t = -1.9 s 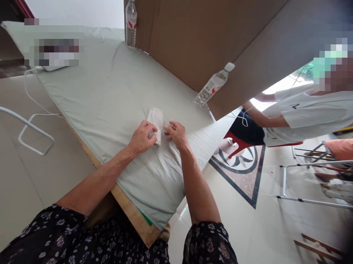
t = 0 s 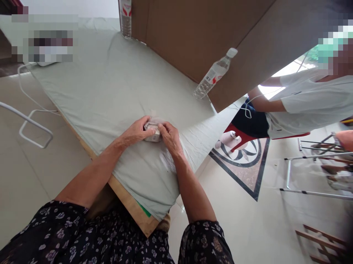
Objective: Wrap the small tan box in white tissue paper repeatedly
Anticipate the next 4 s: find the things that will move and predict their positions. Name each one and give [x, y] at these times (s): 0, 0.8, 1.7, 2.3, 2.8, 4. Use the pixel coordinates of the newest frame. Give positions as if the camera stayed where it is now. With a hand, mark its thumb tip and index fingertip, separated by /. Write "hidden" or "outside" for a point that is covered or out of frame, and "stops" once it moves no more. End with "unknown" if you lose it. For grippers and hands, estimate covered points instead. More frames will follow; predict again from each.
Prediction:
left hand: [155, 131]/[157, 123] [158, 134]/[156, 115] [155, 132]/[155, 115] stops

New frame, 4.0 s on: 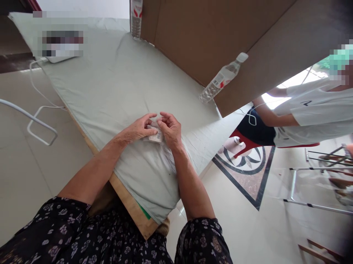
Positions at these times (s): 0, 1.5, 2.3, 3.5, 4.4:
left hand: [157, 132]/[158, 115] [156, 123]/[157, 118] [155, 129]/[156, 116] [154, 132]/[156, 117] [149, 124]/[151, 112]
right hand: [157, 120]/[157, 113] [155, 138]/[159, 121] [155, 137]/[155, 130] [152, 137]/[159, 124] [150, 138]/[163, 118]

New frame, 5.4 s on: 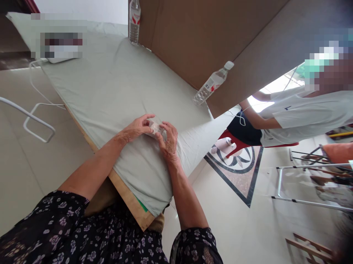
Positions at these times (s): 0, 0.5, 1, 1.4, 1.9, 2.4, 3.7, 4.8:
small tan box: [155, 129] [156, 132] [157, 132] [167, 131] [179, 130] [192, 129] stops
left hand: [153, 131]/[155, 116] [152, 134]/[159, 119] [152, 134]/[160, 114] [154, 129]/[155, 115] [154, 127]/[157, 120] [149, 117]/[148, 114] [150, 122]/[148, 111] [149, 137]/[152, 117]
right hand: [156, 133]/[158, 125] [163, 129]/[160, 130] [168, 108]/[168, 112] [167, 98]/[166, 103] [163, 119]/[165, 122] [175, 121]/[172, 123] [169, 121]/[167, 119] [189, 131]/[197, 122]

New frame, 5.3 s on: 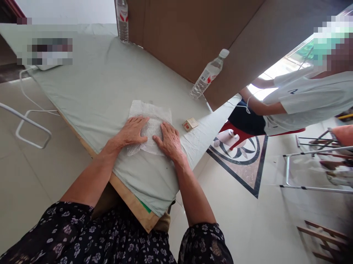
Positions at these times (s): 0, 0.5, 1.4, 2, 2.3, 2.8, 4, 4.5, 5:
white tissue paper: [151, 128] [149, 129] [151, 129] [151, 129] [151, 129] [151, 129] [153, 119] [153, 124] [152, 125]
small tan box: [190, 125] [190, 125] [191, 125] [152, 129] [151, 129] [151, 129] hidden hidden hidden
left hand: [145, 136]/[149, 119] [141, 136]/[145, 122] [143, 143]/[147, 122] [143, 143]/[147, 121] [143, 143]/[147, 121] [143, 143]/[148, 121] [151, 126]/[149, 126] [151, 131]/[148, 132] [148, 132]/[147, 129]
right hand: [154, 135]/[159, 125] [154, 135]/[160, 125] [186, 129]/[195, 121] [151, 136]/[153, 122] [152, 135]/[152, 121] [189, 124]/[204, 114] [157, 126]/[159, 129] [155, 132]/[157, 134] [151, 138]/[146, 138]

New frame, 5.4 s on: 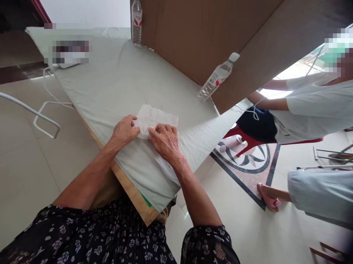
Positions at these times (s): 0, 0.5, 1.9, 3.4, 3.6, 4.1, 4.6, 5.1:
white tissue paper: [156, 122] [156, 122] [164, 127] [159, 122] [161, 124] [160, 124] [161, 120] [157, 138]
left hand: [137, 128]/[136, 119] [140, 127]/[136, 128] [153, 134]/[156, 133] [157, 132]/[158, 123] [157, 133]/[158, 130] [158, 133]/[160, 129] [157, 133]/[159, 127] [154, 135]/[155, 130]
right hand: [150, 136]/[148, 133] [149, 135]/[149, 134] [170, 135]/[179, 129] [163, 135]/[160, 119] [169, 129]/[169, 118] [167, 125]/[170, 119] [159, 117]/[160, 121] [157, 143]/[155, 132]

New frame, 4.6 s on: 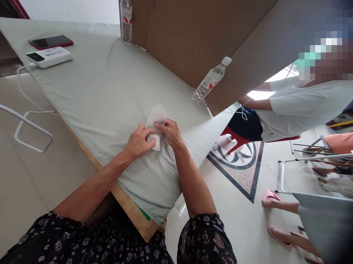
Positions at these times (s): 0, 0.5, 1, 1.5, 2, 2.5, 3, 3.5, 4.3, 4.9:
white tissue paper: [156, 125] [153, 144] [152, 135] [153, 133] [154, 136] [154, 137] [153, 136] [153, 136] [152, 134] [152, 133]
small tan box: hidden [153, 144] [151, 139] [151, 137] [152, 141] [152, 141] [153, 142] [152, 140] [151, 139] [151, 137]
left hand: [153, 139]/[154, 132] [149, 141]/[151, 135] [153, 140]/[154, 129] [154, 142]/[150, 126] [156, 147]/[153, 136] [156, 148]/[154, 138] [155, 147]/[153, 139] [156, 144]/[152, 129] [153, 137]/[151, 121] [153, 136]/[149, 122]
right hand: [154, 122]/[155, 126] [153, 150]/[151, 138] [156, 132]/[156, 139] [160, 136]/[159, 134] [158, 133]/[153, 135] [156, 135]/[152, 136] [155, 128]/[155, 123] [157, 131]/[154, 133] [151, 140]/[156, 122] [152, 139]/[156, 123]

